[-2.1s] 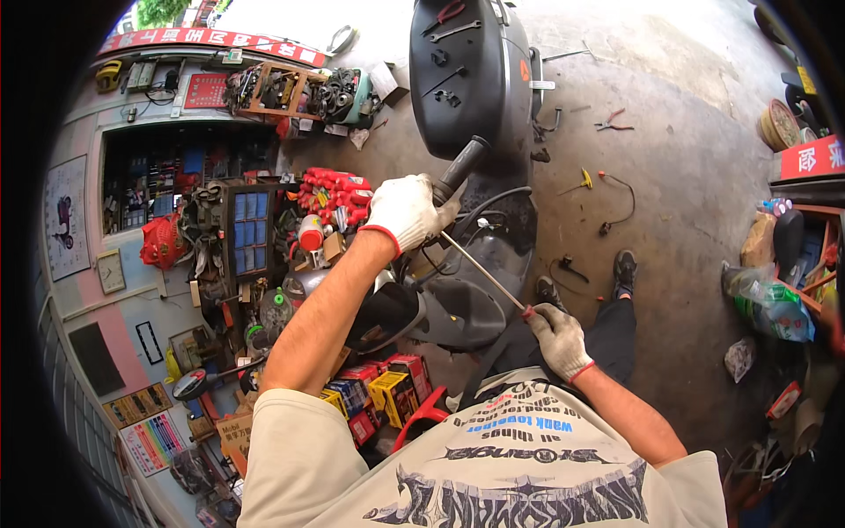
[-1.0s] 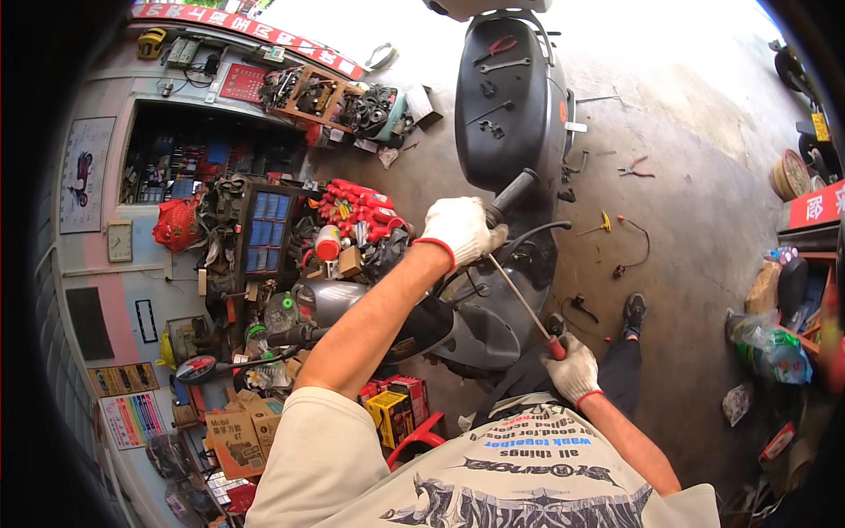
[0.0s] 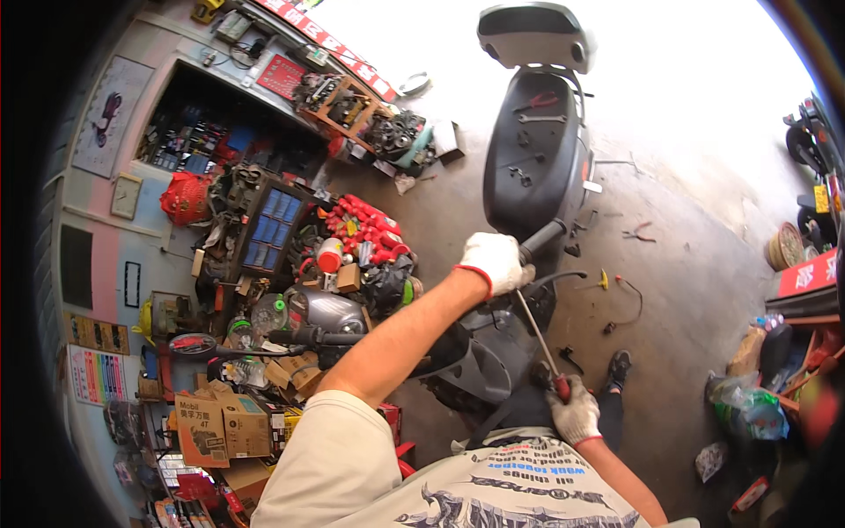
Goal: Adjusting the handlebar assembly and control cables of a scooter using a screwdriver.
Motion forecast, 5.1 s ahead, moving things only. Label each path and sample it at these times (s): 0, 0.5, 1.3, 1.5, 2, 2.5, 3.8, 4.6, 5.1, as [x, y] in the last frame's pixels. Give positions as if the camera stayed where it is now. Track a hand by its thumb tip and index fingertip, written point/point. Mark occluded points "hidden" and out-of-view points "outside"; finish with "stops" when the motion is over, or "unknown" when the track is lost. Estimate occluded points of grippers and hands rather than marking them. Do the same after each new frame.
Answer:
left hand: [530, 272]/[507, 263] [533, 265]/[502, 250] [499, 280]/[492, 271] [500, 283]/[493, 275] [504, 285]/[496, 277] [502, 286]/[487, 281] [497, 286]/[485, 278] [501, 283]/[489, 276] [510, 329]/[510, 325]
right hand: [547, 398]/[564, 382] [551, 393]/[566, 377] [552, 391]/[563, 379] [552, 390]/[561, 380] [552, 394]/[559, 381] [551, 390]/[571, 382] [551, 397]/[559, 389] [552, 398]/[559, 389] [574, 404]/[587, 395]

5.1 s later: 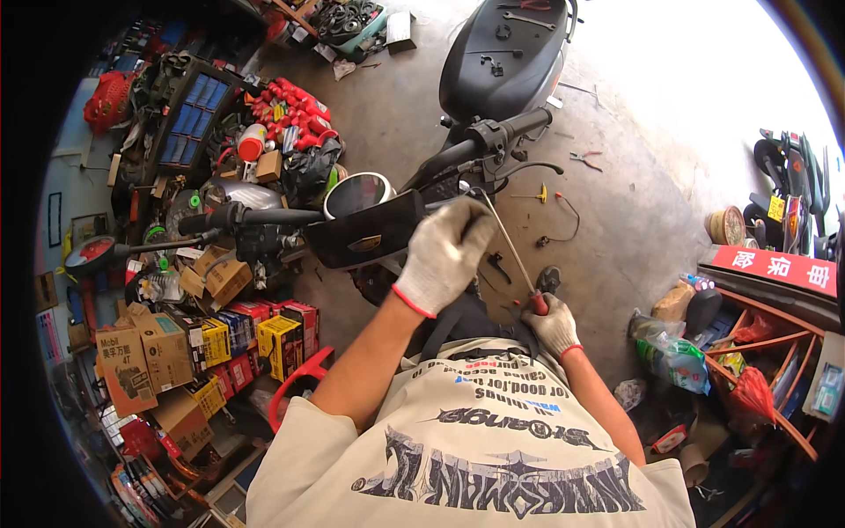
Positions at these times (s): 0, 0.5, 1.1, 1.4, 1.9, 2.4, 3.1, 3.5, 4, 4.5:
left hand: [481, 214]/[478, 210] [486, 200]/[489, 199] [488, 189]/[491, 188] [491, 191]/[493, 190] [485, 191]/[488, 190] [446, 143]/[437, 133] [443, 156]/[442, 152] [443, 159]/[445, 149] [445, 157]/[443, 149] [442, 135]/[436, 120]
right hand: [524, 313]/[536, 306] [499, 296]/[513, 295] [495, 285]/[509, 286] [496, 287]/[510, 287] [507, 282]/[517, 271] [500, 281]/[517, 276] [492, 285]/[505, 281] [492, 290]/[502, 283] [491, 293]/[499, 285] [516, 297]/[525, 288]

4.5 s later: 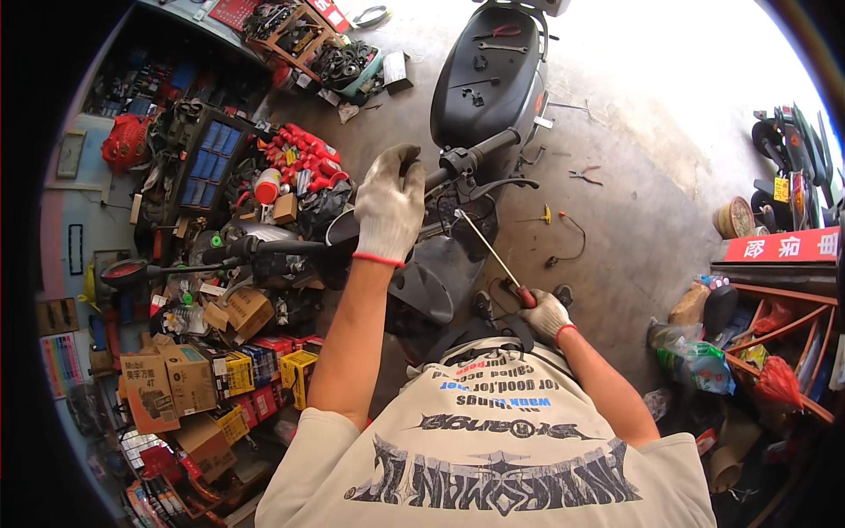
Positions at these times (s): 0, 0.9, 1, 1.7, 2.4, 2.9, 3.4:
left hand: [417, 164]/[412, 152] [470, 233]/[450, 216] [471, 231]/[450, 214] [451, 257]/[442, 257] [462, 256]/[461, 249] [463, 214]/[460, 202] [468, 222]/[460, 218]
right hand: [515, 312]/[526, 303] [599, 251]/[589, 250] [599, 251]/[590, 249] [598, 249]/[588, 247] [535, 224]/[526, 217] [476, 209]/[472, 199] [477, 209]/[472, 208]

